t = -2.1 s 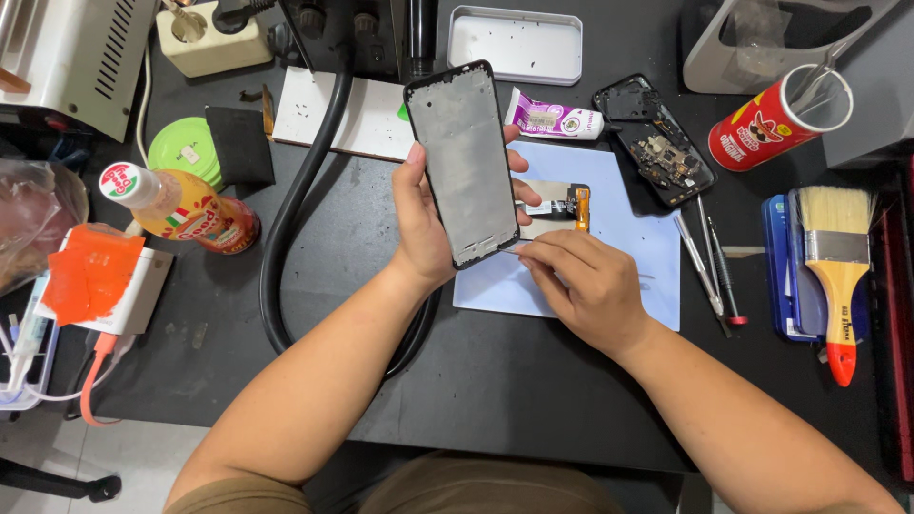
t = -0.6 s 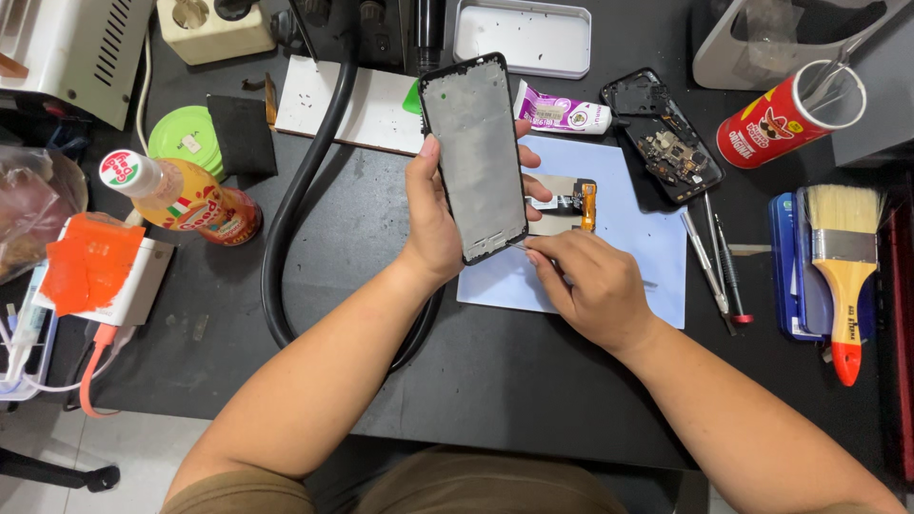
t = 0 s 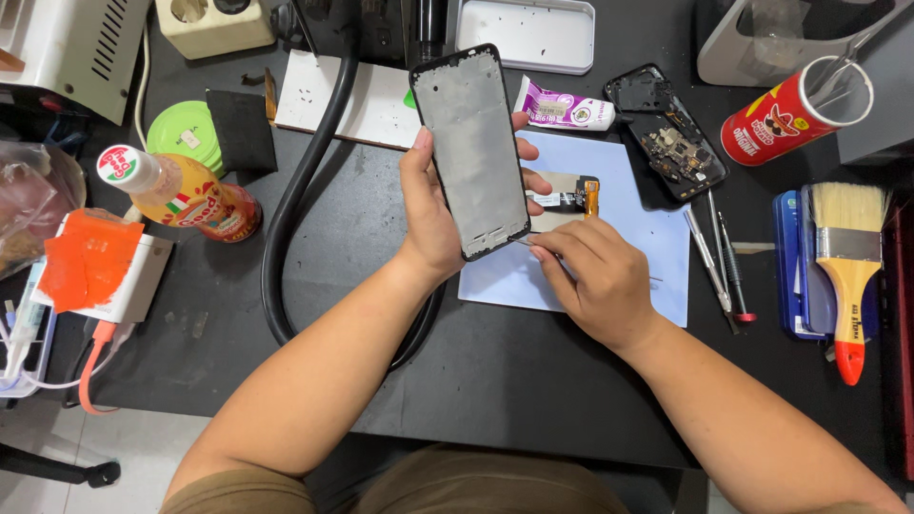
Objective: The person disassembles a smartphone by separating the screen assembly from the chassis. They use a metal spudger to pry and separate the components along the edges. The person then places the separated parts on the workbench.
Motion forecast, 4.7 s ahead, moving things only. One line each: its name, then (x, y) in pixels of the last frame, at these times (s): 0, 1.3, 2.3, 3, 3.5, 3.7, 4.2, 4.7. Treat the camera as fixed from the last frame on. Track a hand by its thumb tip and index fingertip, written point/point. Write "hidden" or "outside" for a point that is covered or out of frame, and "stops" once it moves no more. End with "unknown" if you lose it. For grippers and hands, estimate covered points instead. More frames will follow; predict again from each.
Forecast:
thin metal spudger: (588, 261) (597, 250) (600, 250) (604, 243) (602, 251) stops

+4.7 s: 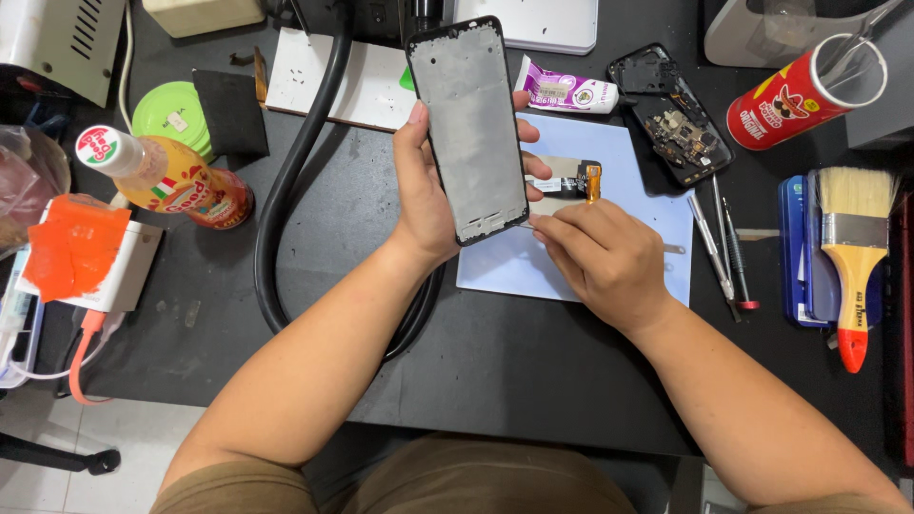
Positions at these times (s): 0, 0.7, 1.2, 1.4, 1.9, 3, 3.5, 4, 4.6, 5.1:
thin metal spudger: (603, 237) (597, 243) (603, 242) (601, 245) (584, 249) (576, 259) (569, 263) stops
left hand: (414, 103)/(522, 93) (412, 104)/(523, 93) (415, 103)/(532, 93) (424, 110)/(534, 98) (409, 107)/(521, 91) (432, 120)/(530, 100) (427, 122)/(526, 99) stops
right hand: (540, 234)/(539, 221) (542, 233)/(551, 223) (548, 236)/(549, 229) (543, 239)/(541, 230) (531, 244)/(532, 232) (520, 254)/(519, 243) (518, 253)/(514, 241) (518, 255)/(522, 244) (517, 252)/(517, 239) (517, 253)/(523, 244)

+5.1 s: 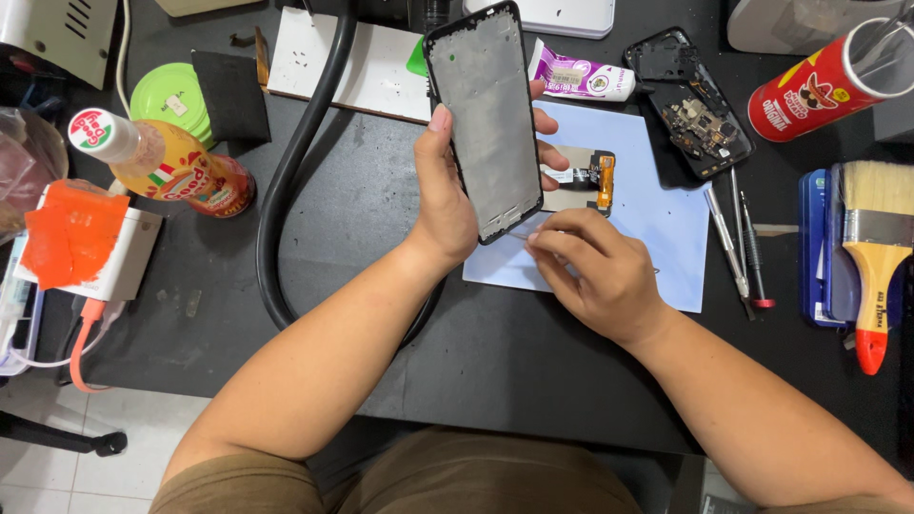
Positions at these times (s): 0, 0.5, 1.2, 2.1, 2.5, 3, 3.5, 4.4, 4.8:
left hand: (436, 109)/(537, 84) (439, 111)/(537, 83) (431, 103)/(536, 77) (436, 105)/(539, 79) (439, 110)/(540, 82) (435, 107)/(538, 76) (431, 106)/(534, 79) (410, 114)/(517, 79) (417, 119)/(522, 82)
right hand: (530, 246)/(537, 237) (530, 249)/(527, 238) (534, 242)/(536, 229) (530, 250)/(530, 236) (519, 256)/(519, 243) stops

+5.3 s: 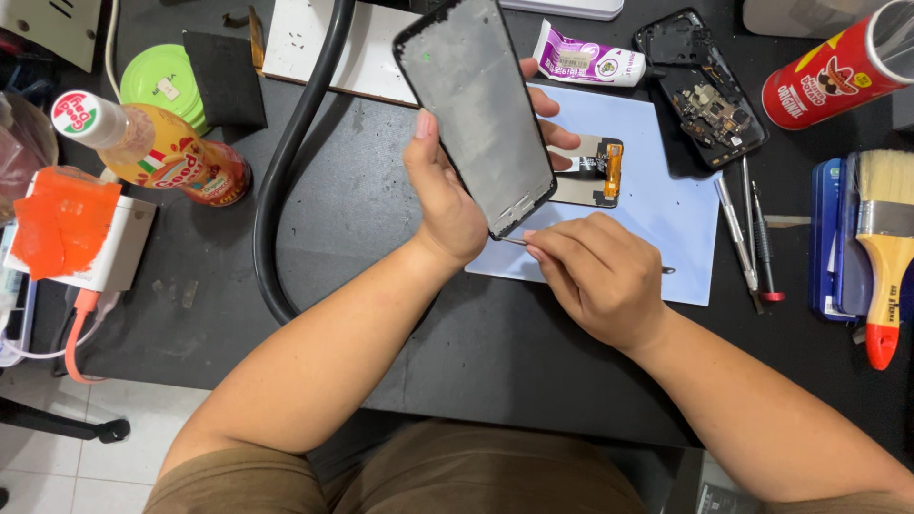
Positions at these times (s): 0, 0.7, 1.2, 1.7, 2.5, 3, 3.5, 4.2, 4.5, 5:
black phone chassis with grey inner plate: (476, 111) (462, 115) (463, 110) (499, 110) (484, 91) (488, 90) (481, 87) (496, 94) (498, 101) (484, 100)
thin metal spudger: (588, 254) (583, 260) (589, 254) (624, 236) (639, 206) (637, 215) (628, 218) (629, 215) (621, 209) (621, 213)
left hand: (419, 111)/(527, 70) (404, 118)/(505, 63) (404, 113)/(510, 63) (423, 80)/(565, 71) (419, 53)/(549, 59) (420, 60)/(547, 73) (414, 58)/(541, 65) (430, 57)/(554, 72) (437, 62)/(557, 60) (475, 71)/(530, 34)
right hand: (531, 246)/(533, 234) (528, 249)/(533, 232) (540, 244)/(547, 232) (577, 217)/(595, 212) (591, 196)/(590, 188) (572, 209)/(573, 201) (559, 207)/(566, 198) (568, 208)/(574, 196) (576, 200)/(579, 186) (558, 214)/(570, 185)

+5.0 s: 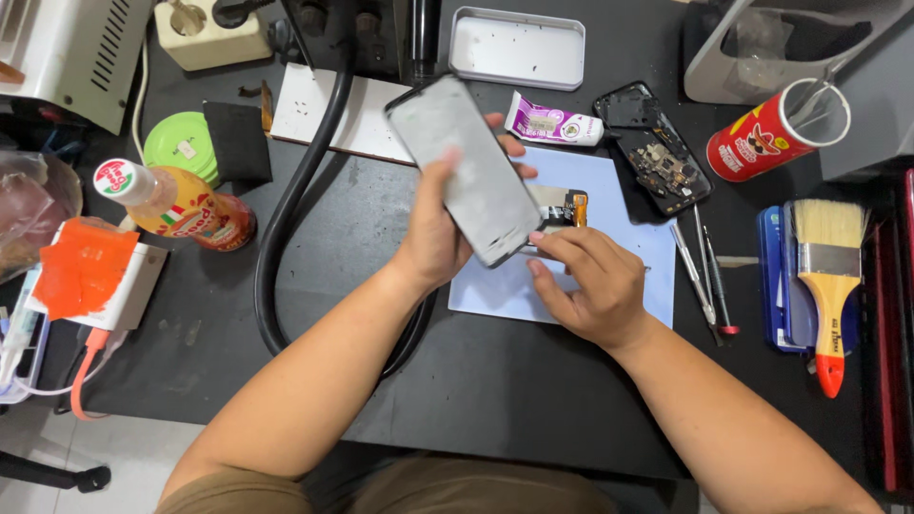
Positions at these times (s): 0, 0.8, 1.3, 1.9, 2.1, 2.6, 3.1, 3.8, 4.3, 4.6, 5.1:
black phone chassis with grey inner plate: (464, 168) (481, 162) (474, 162) (471, 156) (472, 155) (477, 156) (471, 153) (467, 150) (468, 152) stops
thin metal spudger: (584, 257) (594, 240) (599, 244) (601, 242) (601, 245) (597, 253) (598, 246) (591, 248) (592, 244) (590, 253) (586, 253)
left hand: (455, 147)/(500, 117) (515, 171)/(518, 105) (510, 163)/(513, 104) (508, 163)/(511, 110) (508, 163)/(511, 109) (516, 166)/(518, 114) (510, 160)/(509, 111) (505, 156)/(502, 107) (506, 160)/(506, 110) (510, 163)/(512, 113) (512, 164)/(512, 117)
right hand: (533, 259)/(539, 234) (565, 239)/(580, 225) (554, 236)/(561, 223) (552, 230)/(557, 220) (551, 231)/(557, 222) (548, 234)/(552, 223) (548, 231)/(554, 221) (560, 247)/(577, 229) (548, 237)/(553, 222) stops

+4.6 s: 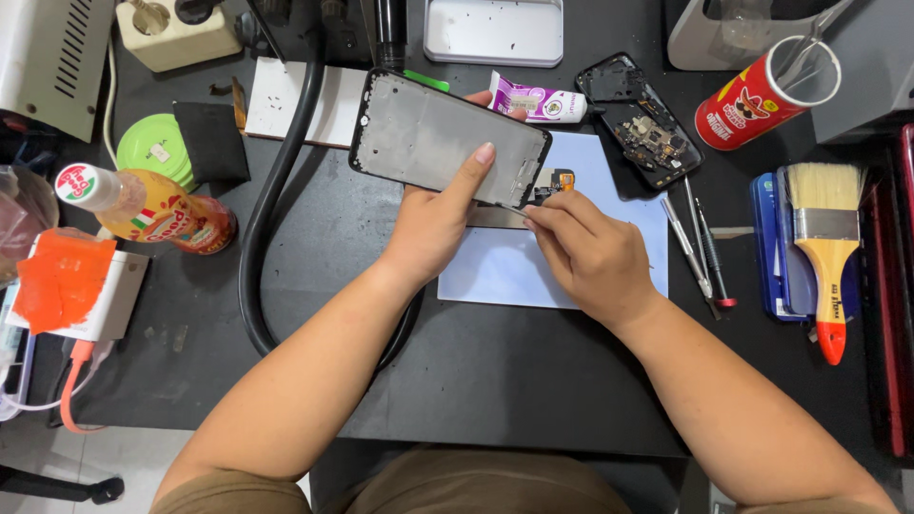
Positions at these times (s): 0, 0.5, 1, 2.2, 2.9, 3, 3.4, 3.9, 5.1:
black phone chassis with grey inner plate: (448, 140) (451, 142) (450, 141) (450, 141) (453, 142) (453, 141) (457, 147) (463, 141) (469, 168)
thin metal spudger: (578, 237) (575, 237) (586, 228) (581, 234) (572, 238) (570, 238) (590, 239) (612, 238) (592, 254)
left hand: (489, 148)/(490, 96) (492, 149)/(490, 100) (490, 146)/(488, 96) (490, 147)/(490, 97) (492, 148)/(492, 98) (493, 147)/(494, 97) (494, 151)/(495, 106) (496, 145)/(501, 97) (486, 162)/(492, 121)
right hand: (530, 225)/(531, 211) (529, 224)/(538, 210) (537, 219)/(541, 208) (534, 225)/(539, 212) (533, 226)/(537, 215) (531, 226)/(538, 215) (536, 228)/(539, 215) (543, 225)/(547, 212) (539, 256)/(530, 238)

